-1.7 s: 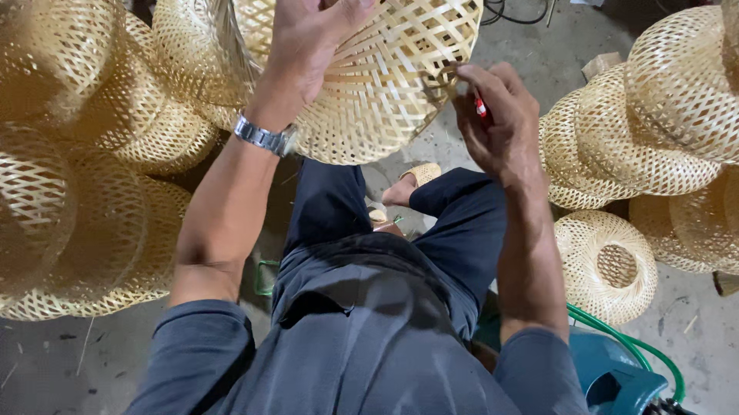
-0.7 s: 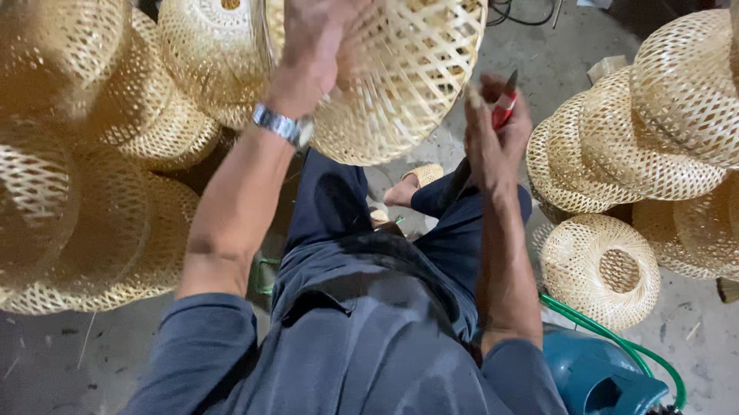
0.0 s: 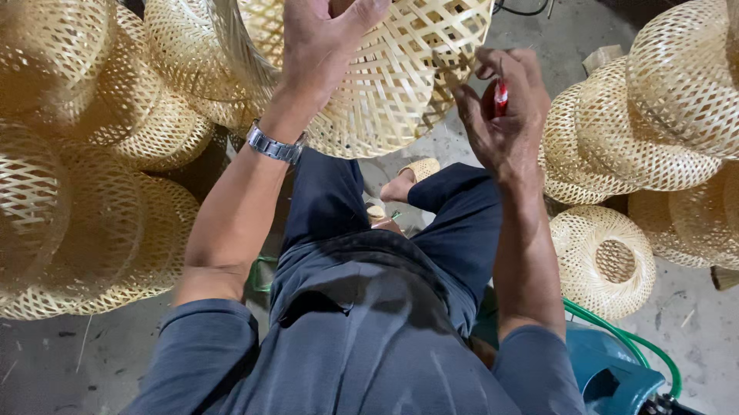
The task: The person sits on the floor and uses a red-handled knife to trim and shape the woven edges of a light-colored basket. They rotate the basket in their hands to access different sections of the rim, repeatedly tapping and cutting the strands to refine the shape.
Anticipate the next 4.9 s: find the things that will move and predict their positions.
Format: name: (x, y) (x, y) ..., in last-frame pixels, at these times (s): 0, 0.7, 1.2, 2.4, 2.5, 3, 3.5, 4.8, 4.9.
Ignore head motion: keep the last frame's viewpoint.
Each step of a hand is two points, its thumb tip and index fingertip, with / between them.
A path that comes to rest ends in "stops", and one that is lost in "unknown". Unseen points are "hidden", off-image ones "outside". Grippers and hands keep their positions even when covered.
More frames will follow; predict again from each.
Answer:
woven bamboo basket: (352, 48) (355, 49) (355, 46) (359, 49) (358, 49) (357, 50) (376, 39) (376, 28) (368, 43)
red-handled knife: (500, 104) (484, 110) (466, 119) (497, 137) (489, 134) (474, 125) (478, 141) (470, 146) (464, 149)
left hand: (381, 3)/(358, 29) (389, 6)/(383, 15) (402, 2)/outside outside outside outside outside outside outside
right hand: (459, 77)/(477, 53) (454, 86)/(469, 70) (437, 98)/(459, 77) (463, 107)/(481, 100) (460, 107)/(480, 94) (456, 107)/(473, 90) (475, 107)/(461, 118) (464, 112)/(461, 96) (456, 114)/(454, 95)

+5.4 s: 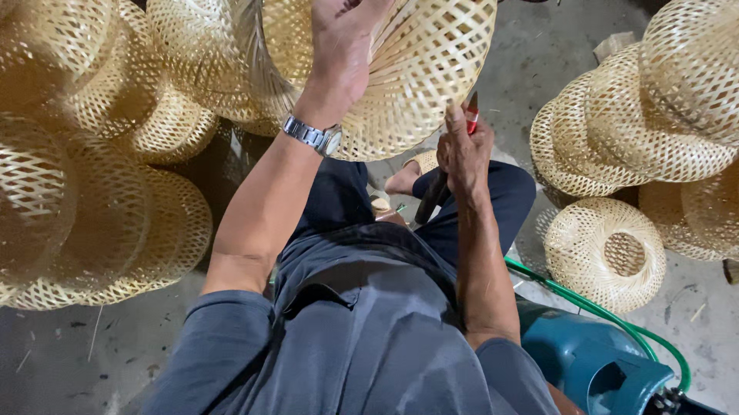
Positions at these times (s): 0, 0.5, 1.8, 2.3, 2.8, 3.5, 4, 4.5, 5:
woven bamboo basket: (367, 52) (368, 46) (336, 17) (338, 13) (328, 19) outside (401, 62) (391, 59) (399, 56)
red-handled knife: (460, 144) (466, 142) (427, 210) (428, 213) (429, 216) (408, 181) (452, 158) (504, 131) (509, 132)
left hand: outside outside (406, 41)/outside (405, 81)/(383, 47) (400, 103)/(380, 79) (423, 115)/(406, 87) (270, 88)/(314, 59) (248, 74)/(300, 59) (255, 89)/(286, 67)
right hand: (452, 110)/(448, 117) (441, 117)/(458, 92) (432, 182)/(421, 184) (433, 186)/(423, 189) (433, 185)/(423, 189) (419, 137)/(391, 148) (469, 111)/(444, 105) (496, 124)/(501, 100) (500, 124)/(507, 103)

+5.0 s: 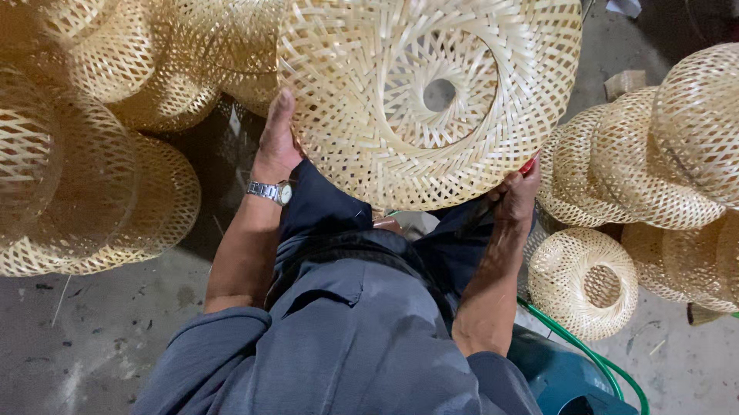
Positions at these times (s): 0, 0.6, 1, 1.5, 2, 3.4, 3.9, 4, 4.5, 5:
woven bamboo basket: (427, 81) (381, 119) (369, 122) (374, 123) (366, 124) (330, 97) (329, 103) (329, 104) (333, 102) (346, 100)
red-handled knife: (522, 173) (484, 155) (467, 160) (465, 163) (462, 169) (437, 176) hidden hidden hidden (473, 209)
left hand: (276, 92)/(310, 72) (243, 102)/(279, 84) (246, 113)/(268, 95) (369, 147)/(347, 88) unknown
right hand: (515, 165)/(523, 143) (477, 141)/(477, 141) (457, 144)/(456, 141) (454, 150)/(456, 141) (471, 139)/(455, 140) (431, 150)/(473, 117) (423, 149)/(456, 118) (419, 155)/(451, 119) (427, 172)/(447, 118) (502, 152)/(526, 127)

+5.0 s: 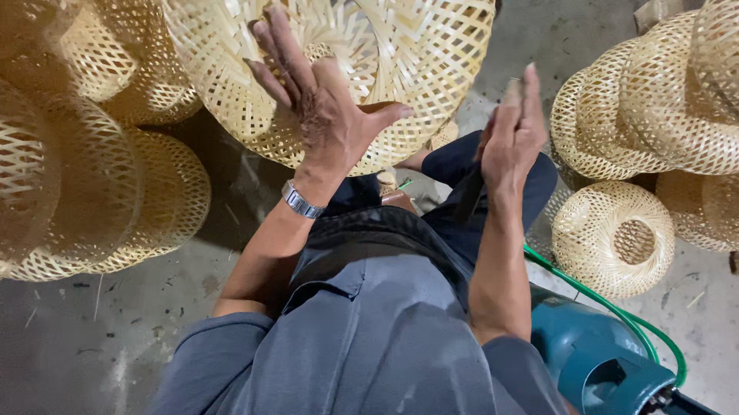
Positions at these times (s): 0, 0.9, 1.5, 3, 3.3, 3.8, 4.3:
woven bamboo basket: (329, 58) (331, 51) (345, 55) (361, 31) stops
red-handled knife: (483, 167) (467, 116) (517, 165) (503, 103) (500, 100) (501, 98) (447, 179)
left hand: (400, 106)/(333, 73) (406, 106)/(334, 65) (374, 100)/(304, 55) (381, 51)/outside (384, 57)/(314, 12) (386, 55)/(314, 6) (382, 55)/(317, 14)
right hand: (511, 99)/(537, 66) (457, 99)/(491, 60) (558, 116)/(579, 98) (476, 99)/(533, 32) (475, 101)/(528, 31) (476, 99)/(512, 23) (401, 183)/(397, 133)

